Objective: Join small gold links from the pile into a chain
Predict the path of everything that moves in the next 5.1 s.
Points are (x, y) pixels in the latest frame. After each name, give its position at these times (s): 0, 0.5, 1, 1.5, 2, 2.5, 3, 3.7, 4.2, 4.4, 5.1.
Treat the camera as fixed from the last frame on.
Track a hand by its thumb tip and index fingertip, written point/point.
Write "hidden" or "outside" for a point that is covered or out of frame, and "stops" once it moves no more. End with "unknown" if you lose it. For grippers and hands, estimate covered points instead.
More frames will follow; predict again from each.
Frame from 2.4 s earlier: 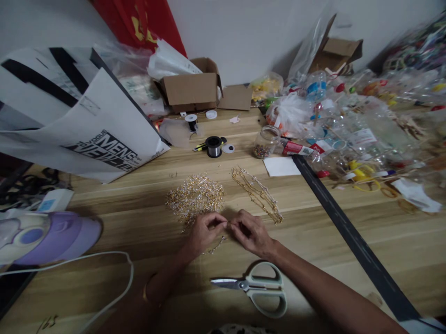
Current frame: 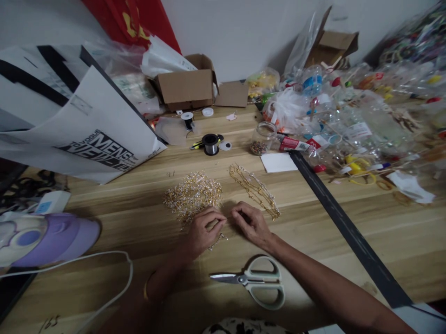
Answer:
left hand: (224, 220)/(227, 224) (225, 219)/(226, 223) (224, 219)/(224, 223) (215, 233)/(218, 235) (218, 235)/(220, 239) (218, 238)/(218, 238) (213, 240)/(212, 242) (207, 242)/(210, 245) (214, 242)/(215, 246) (216, 242)/(216, 246) (211, 224)/(211, 231)
right hand: (234, 214)/(233, 219) (226, 227)/(228, 223) (227, 223)/(227, 224) (231, 214)/(232, 217) (230, 217)/(230, 221) (228, 226)/(226, 229) stops

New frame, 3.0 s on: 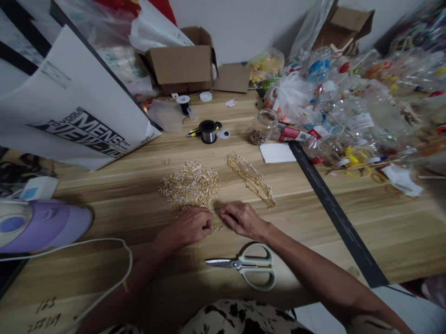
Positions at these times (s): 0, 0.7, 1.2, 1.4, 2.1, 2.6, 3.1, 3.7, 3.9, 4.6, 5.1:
left hand: (208, 228)/(207, 230) (202, 230)/(205, 233) (210, 230)/(211, 234) (212, 229)/(211, 234) (207, 213)/(207, 220) (209, 211)/(210, 215) (208, 208)/(208, 214) (211, 207)/(210, 209) (209, 207)/(210, 213) stops
right hand: (223, 216)/(220, 217) (223, 215)/(221, 217) (223, 215)/(221, 217) (223, 215)/(221, 217) (223, 215)/(221, 217) (223, 215)/(222, 217) (223, 215)/(222, 218) (226, 206)/(225, 208) (226, 202)/(227, 206) (220, 197)/(224, 202) (219, 201)/(219, 203)

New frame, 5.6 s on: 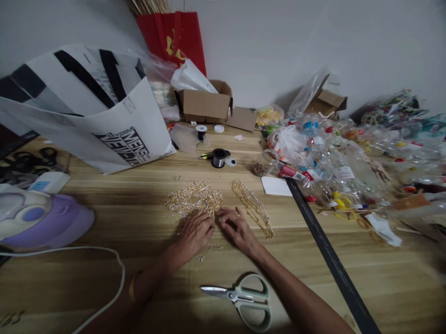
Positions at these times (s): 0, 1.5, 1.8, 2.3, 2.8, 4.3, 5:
short gold chain piece: (210, 250) (209, 244) (211, 243) (214, 245) (215, 248) (217, 243) (218, 244)
left hand: (213, 225)/(212, 231) (219, 233)/(221, 235) (219, 232)/(220, 235) (226, 231)/(218, 235) (226, 236)/(220, 239) stops
right hand: (221, 224)/(221, 226) (235, 214)/(236, 217) (239, 212)/(239, 216) (240, 220)/(238, 223) (230, 239)/(225, 237) (233, 230)/(230, 232) (229, 236)/(227, 239)

